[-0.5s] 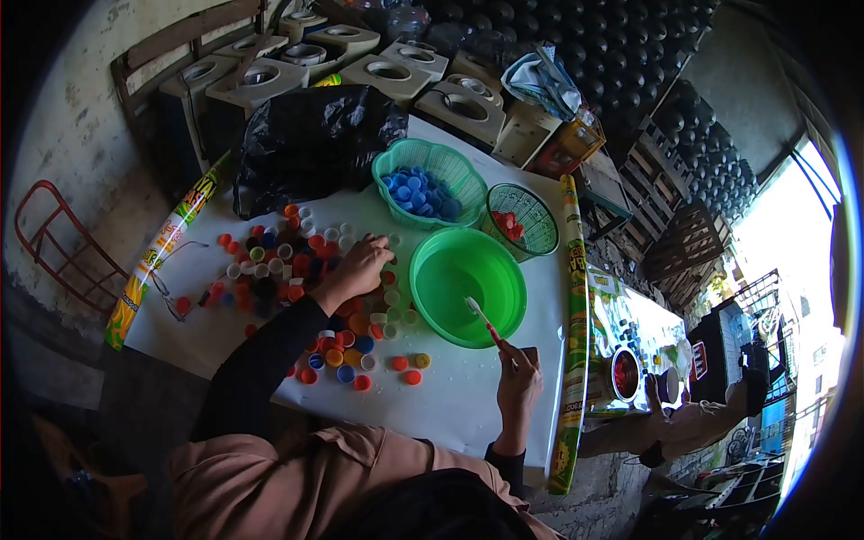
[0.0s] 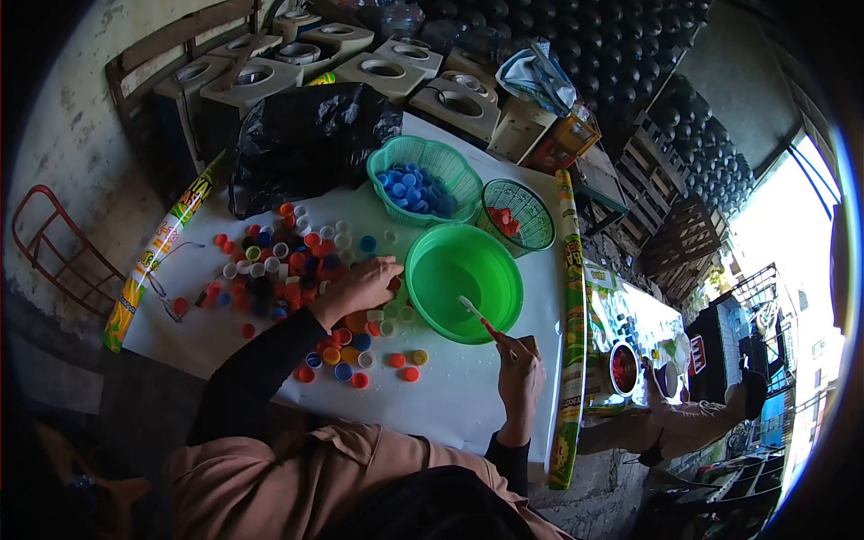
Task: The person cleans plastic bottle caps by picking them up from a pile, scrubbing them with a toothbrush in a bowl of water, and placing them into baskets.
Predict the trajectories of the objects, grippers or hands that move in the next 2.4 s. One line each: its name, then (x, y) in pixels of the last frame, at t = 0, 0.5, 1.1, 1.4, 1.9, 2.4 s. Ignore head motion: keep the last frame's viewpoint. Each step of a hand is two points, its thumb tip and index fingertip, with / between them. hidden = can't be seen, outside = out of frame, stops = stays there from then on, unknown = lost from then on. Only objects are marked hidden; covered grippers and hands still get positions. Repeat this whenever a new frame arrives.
red and white toothbrush: (483, 320) (484, 320) (481, 310) (486, 306) (487, 315) (501, 302)
red-orange bottle cap: hidden hidden hidden (413, 278) (458, 289) (456, 292)
left hand: (384, 289)/(392, 277) (374, 309)/(373, 309) (373, 304)/(380, 303) (417, 288)/(418, 275) (463, 294)/(462, 282) (460, 302)/(460, 281)
right hand: (501, 345)/(501, 337) (501, 343)/(502, 334) (499, 333)/(497, 322) (500, 332)/(499, 323) (501, 345)/(500, 338) (521, 328)/(516, 321)

